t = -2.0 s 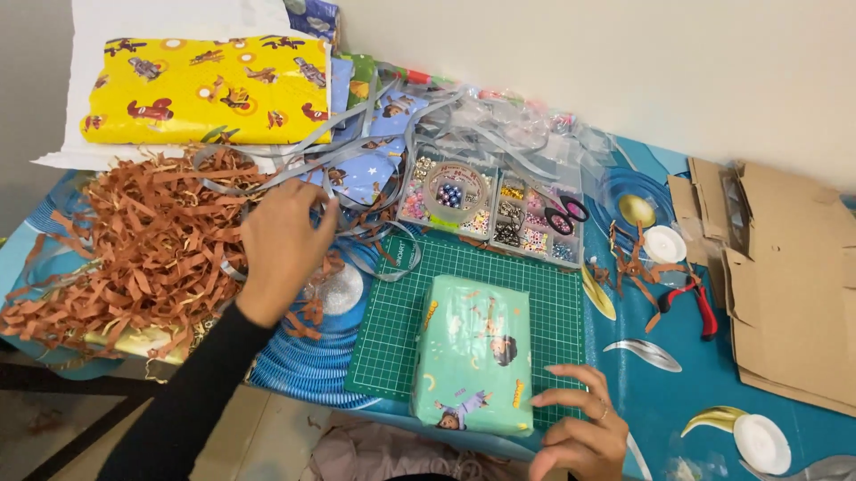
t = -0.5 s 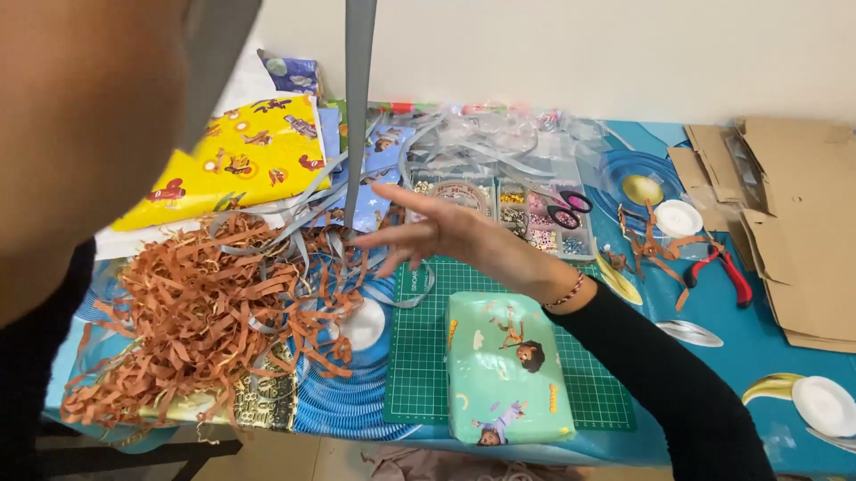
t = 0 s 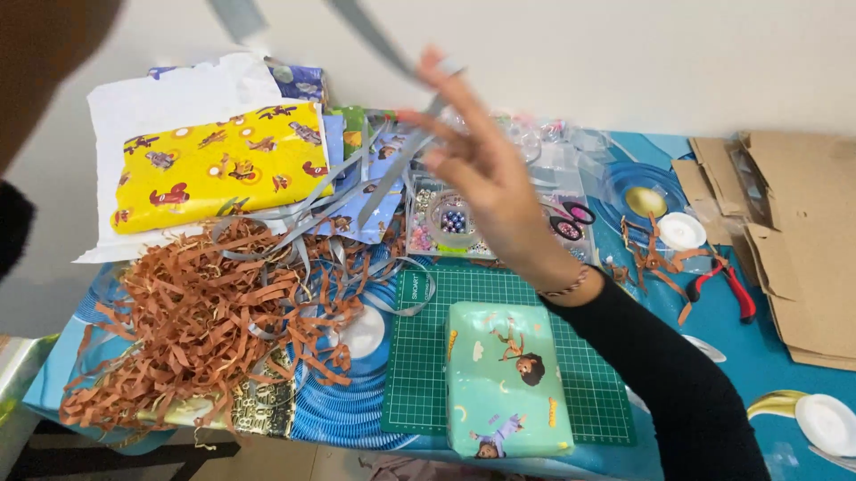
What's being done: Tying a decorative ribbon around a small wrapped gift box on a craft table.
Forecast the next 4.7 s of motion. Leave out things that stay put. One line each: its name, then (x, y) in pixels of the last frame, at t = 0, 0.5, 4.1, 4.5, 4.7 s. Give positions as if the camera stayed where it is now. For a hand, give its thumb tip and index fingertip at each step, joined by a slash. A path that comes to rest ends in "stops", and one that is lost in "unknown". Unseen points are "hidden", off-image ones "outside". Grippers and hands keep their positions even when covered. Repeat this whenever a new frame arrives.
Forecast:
long grey satin ribbon: (401, 67) (667, 141) (502, 361) (504, 372) (498, 383)
right hand: (427, 160)/(426, 68) (849, 185)/outside (838, 300)/(840, 288) (579, 379)/(560, 385) (575, 386)/(568, 401)

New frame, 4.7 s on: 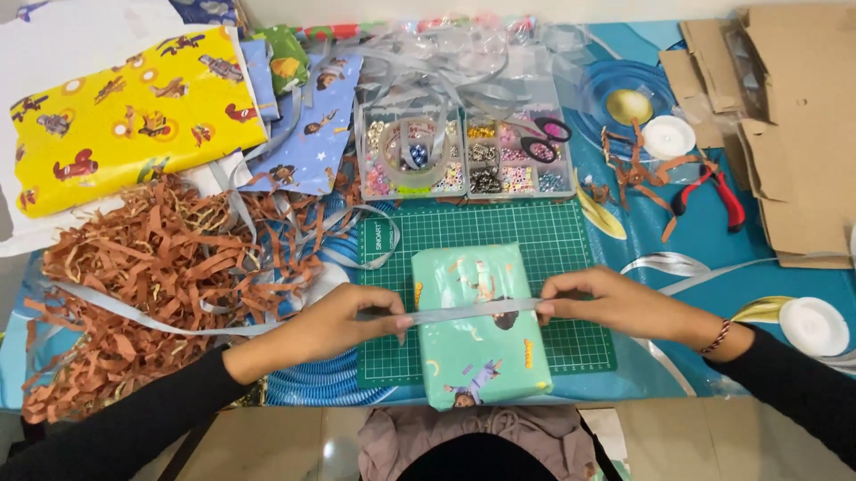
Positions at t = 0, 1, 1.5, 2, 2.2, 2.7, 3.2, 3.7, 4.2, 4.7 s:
mint green wrapped gift box: (480, 325) (480, 325) (480, 325) (480, 325) (469, 332) (454, 322) (483, 309) (466, 306) (440, 313) (437, 309)
long grey satin ribbon: (471, 311) (460, 304) (475, 308) (459, 249) (458, 247) (442, 202) (411, 264) (384, 296) (477, 233) (506, 242)
left hand: (406, 325)/(404, 334) (374, 326)/(387, 340) (385, 306)/(392, 318) (376, 270)/(385, 284) (365, 256)/(378, 268) (386, 227)/(417, 219) (397, 267)/(416, 272) (383, 276)/(400, 310) (409, 300)/(360, 325) (400, 301)/(358, 329)
right hand: (547, 306)/(542, 321) (593, 335)/(552, 313) (558, 270)/(549, 275) (542, 339)/(529, 263) (487, 433)/(464, 394) (510, 407)/(470, 358) (535, 282)/(509, 236) (482, 207)/(470, 226) (490, 232)/(473, 234) (516, 244)/(521, 239)

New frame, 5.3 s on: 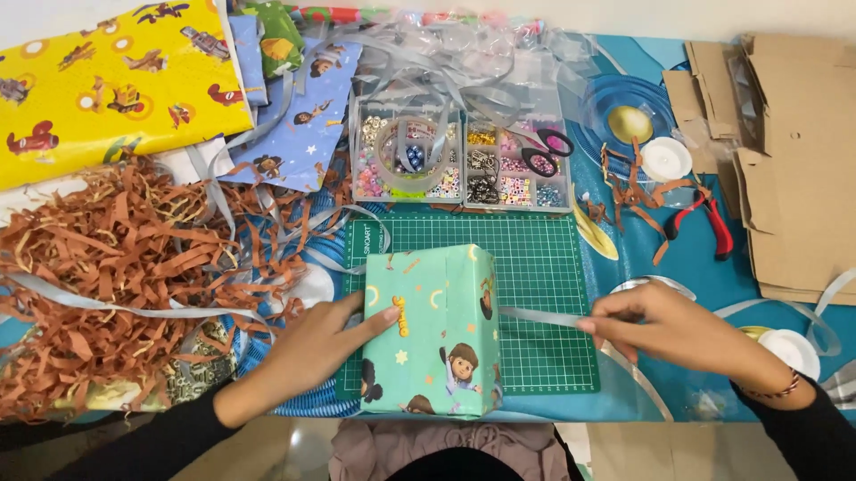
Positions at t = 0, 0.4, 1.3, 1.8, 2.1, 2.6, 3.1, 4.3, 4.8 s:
mint green wrapped gift box: (431, 331) (451, 363) (451, 363) (451, 363) (451, 363) (451, 363) (451, 363) (451, 363) (479, 362)
long grey satin ribbon: (522, 314) (536, 323) (594, 388) (587, 335) (466, 222) (476, 310) (477, 266) (458, 308) (464, 332)
left hand: (394, 316)/(368, 329) (368, 289)/(351, 323) unknown
right hand: (580, 325)/(605, 359) (606, 319)/(586, 339) outside/(835, 263) (853, 163)/(851, 154) (747, 257)/outside (584, 247)/(553, 213) (530, 330)/(531, 296) (529, 333)/(528, 351) (545, 297)/(548, 320)

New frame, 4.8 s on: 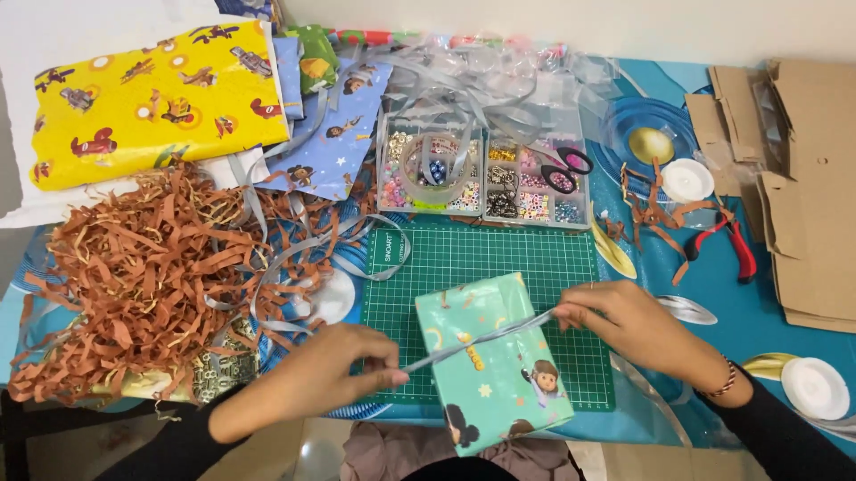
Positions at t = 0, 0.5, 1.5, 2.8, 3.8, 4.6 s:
mint green wrapped gift box: (492, 363) (492, 362) (471, 343) (471, 342) (471, 342) (502, 340)
long grey satin ribbon: (479, 341) (492, 376) (476, 352) (488, 353) (479, 340) (499, 342)
left hand: (407, 380)/(387, 390) (426, 379)/(412, 399) (395, 324)/(385, 348) (413, 321)/(418, 283) (357, 318)/(346, 340) (395, 322)/(388, 326)
right hand: (560, 310)/(562, 333) (598, 385)/(611, 432) (568, 343)/(605, 370) (575, 344)/(580, 377) (569, 333)/(577, 361) (586, 373)/(572, 376)

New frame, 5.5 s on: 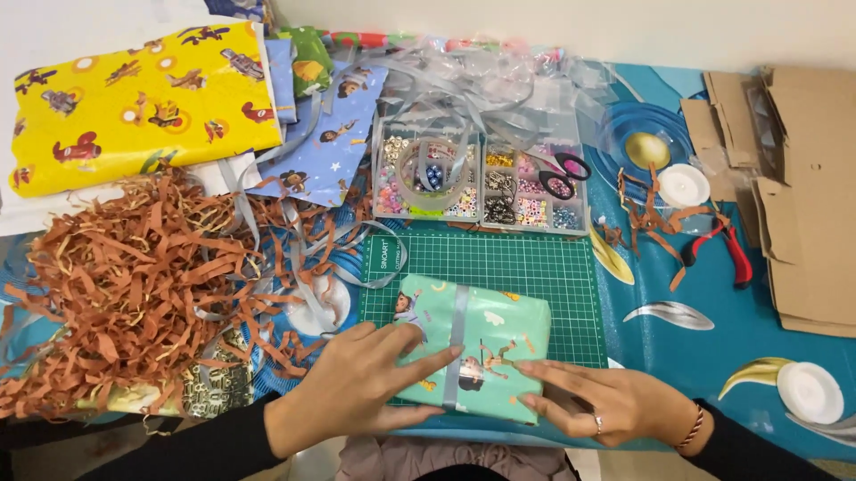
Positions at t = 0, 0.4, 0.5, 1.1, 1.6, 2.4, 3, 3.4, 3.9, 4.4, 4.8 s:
mint green wrapped gift box: (471, 347) (472, 350) (472, 349) (472, 348) (465, 352) (480, 408) stops
long grey satin ribbon: (456, 341) (458, 346) (455, 347) (460, 347) (461, 354) (487, 382) (524, 356) (477, 405) (480, 361) (500, 360) (500, 356)
left hand: (443, 413)/(458, 349) (465, 432)/(474, 338) (458, 359)/(463, 289) (447, 418)/(472, 288) (458, 425)/(466, 294) (384, 325)/(406, 300) (605, 479)/(665, 387) (444, 332)/(449, 402) (446, 306)/(466, 318) (373, 353)/(372, 395) (443, 356)/(440, 347)
right hand: (553, 412)/(528, 399) (544, 410)/(528, 399) (542, 410)/(527, 399) (542, 413)/(526, 398) (587, 387)/(528, 381) (683, 337)/(622, 355) (487, 405)/(536, 343) (509, 397)/(484, 446) (559, 411)/(497, 382) (637, 373)/(610, 384) (544, 363)/(553, 354)

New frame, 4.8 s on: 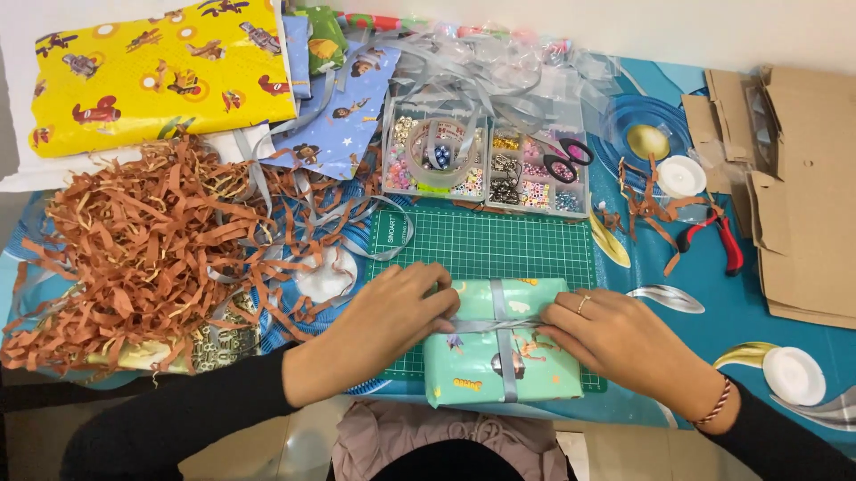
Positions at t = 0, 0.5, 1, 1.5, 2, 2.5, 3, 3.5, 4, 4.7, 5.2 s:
long grey satin ribbon: (502, 325) (494, 321) (487, 304) (486, 305) (482, 303) (486, 301) (484, 291) (486, 301) (484, 293) (481, 296) (491, 305)
left hand: (447, 321)/(445, 311) (415, 297)/(419, 308) (415, 295)/(416, 291) (477, 297)/(481, 316) (487, 292)/(490, 300) (462, 300)/(477, 290) (467, 289)/(479, 278) (475, 306)/(456, 282) (479, 298)/(463, 263) (476, 281)/(479, 247) (491, 279)/(491, 253)
right hand: (543, 333)/(552, 325) (555, 334)/(553, 336) (541, 319)/(545, 333) (515, 307)/(508, 312) (507, 323)/(504, 321) (518, 316)/(508, 290) (515, 310)/(500, 293) (497, 298)/(487, 287) (495, 304)/(487, 285) (498, 319)/(494, 297) (502, 339)/(487, 324)

